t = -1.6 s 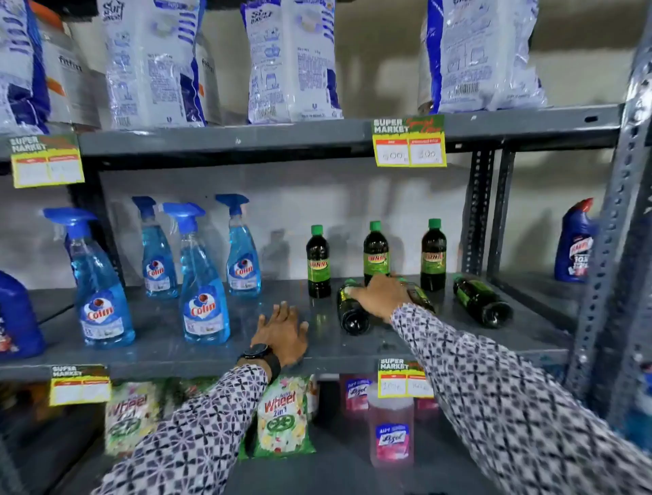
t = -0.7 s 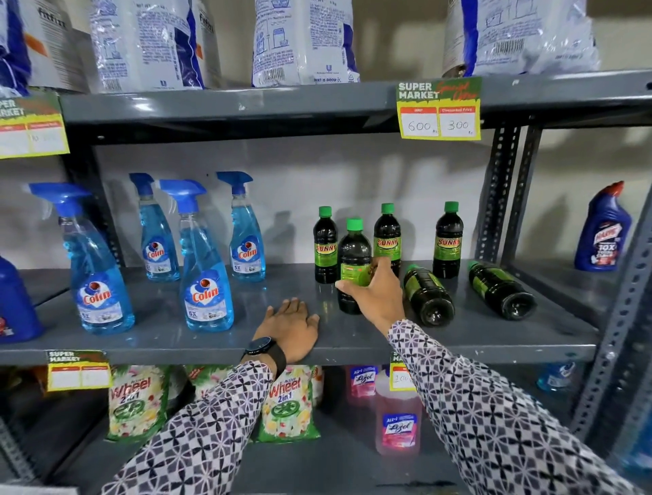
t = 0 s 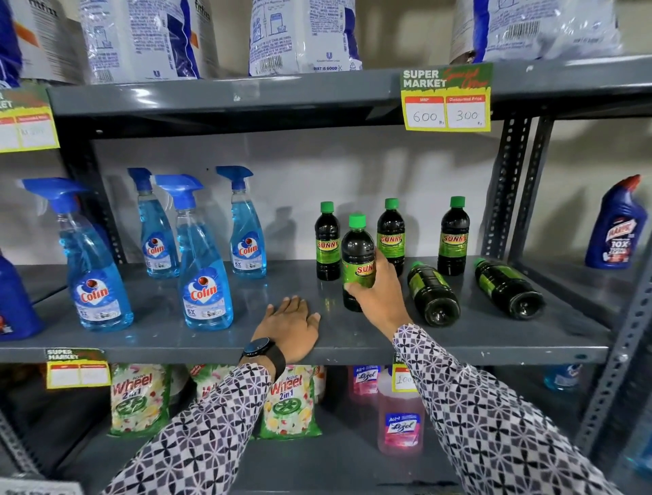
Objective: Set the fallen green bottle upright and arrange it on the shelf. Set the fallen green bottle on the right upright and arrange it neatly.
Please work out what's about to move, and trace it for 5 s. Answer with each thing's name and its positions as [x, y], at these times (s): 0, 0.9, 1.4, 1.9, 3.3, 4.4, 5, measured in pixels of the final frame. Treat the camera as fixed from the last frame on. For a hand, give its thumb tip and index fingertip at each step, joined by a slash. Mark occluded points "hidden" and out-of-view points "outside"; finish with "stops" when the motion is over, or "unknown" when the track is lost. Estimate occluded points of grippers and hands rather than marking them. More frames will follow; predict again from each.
dark Sunny bottle with green cap and label: [358, 265] [352, 269] [351, 285] stops
dark Sunny bottle with green cap and label: [433, 295] [433, 295] [433, 295] [433, 295] [432, 264] stops
left hand: [314, 313]/[303, 297] [314, 312]/[303, 297] [313, 313]/[303, 300] [313, 314]/[303, 302] [328, 314]/[323, 306] stops
right hand: [345, 287]/[365, 251] [340, 299]/[355, 269] [346, 322]/[350, 287] [347, 327]/[355, 283] [414, 282]/[443, 260] [404, 292]/[438, 257] [415, 296]/[436, 265]

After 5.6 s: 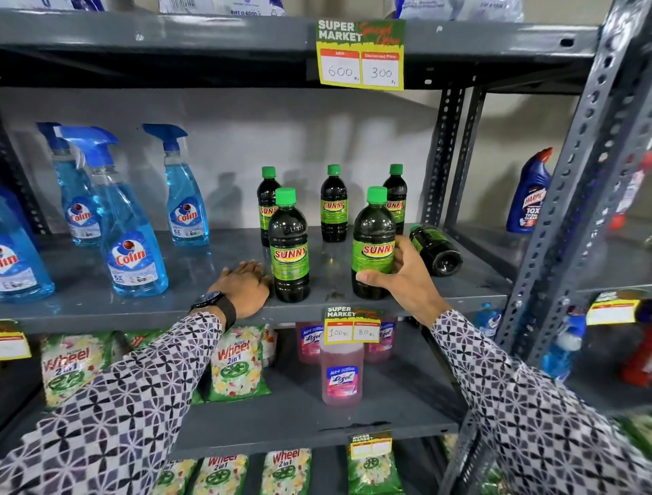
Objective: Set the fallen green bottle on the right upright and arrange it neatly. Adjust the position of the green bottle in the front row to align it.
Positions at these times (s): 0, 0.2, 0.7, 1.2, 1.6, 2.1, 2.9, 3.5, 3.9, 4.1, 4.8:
dark Sunny bottle with green cap and label: [289, 249] [289, 249] [289, 249] [289, 249] [289, 249] [289, 249] [289, 249] [289, 249] [289, 249] [279, 247] [261, 250]
dark Sunny bottle with green cap and label: [435, 250] [434, 251] [431, 252] [430, 222] [428, 224] [430, 223] [445, 242] stops
left hand: [269, 277]/[264, 265] [267, 278]/[262, 265] [268, 276]/[268, 267] [268, 277]/[267, 267] [266, 279]/[265, 271] [268, 277]/[265, 266] [267, 279]/[265, 268] [259, 269]/[265, 260] [273, 276]/[272, 247] [269, 273]/[264, 241] [250, 287]/[242, 246]
right hand: [359, 281]/[376, 245] [404, 240]/[412, 225] [415, 239]/[433, 251] [414, 238]/[440, 227] [421, 242]/[438, 219] [413, 248]/[440, 220] [422, 276]/[451, 245] [455, 267]/[481, 244] [295, 290]/[304, 245] [283, 279]/[294, 243] [264, 288]/[278, 249]

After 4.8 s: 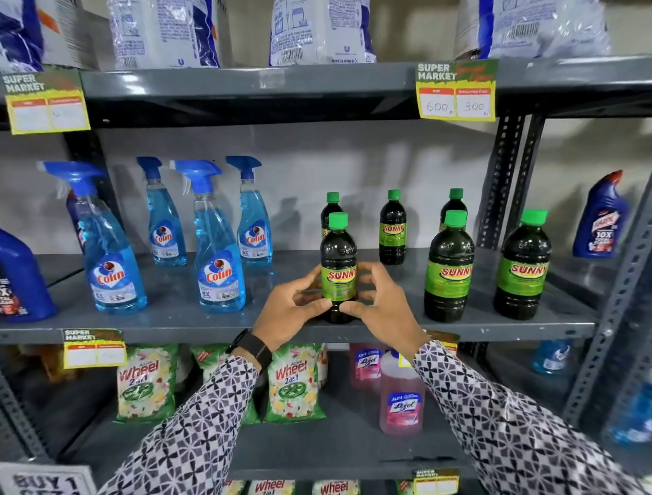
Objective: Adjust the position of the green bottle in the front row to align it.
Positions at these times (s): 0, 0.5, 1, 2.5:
dark Sunny bottle with green cap and label: [449, 269] [449, 269] [443, 268] [432, 270]
left hand: [329, 306]/[320, 266] [321, 298]/[322, 282] [439, 293]/[426, 257] [519, 298]/[498, 258]
right hand: [342, 307]/[354, 269] [418, 302]/[424, 272] [443, 300]/[454, 266] [524, 301]/[529, 267]

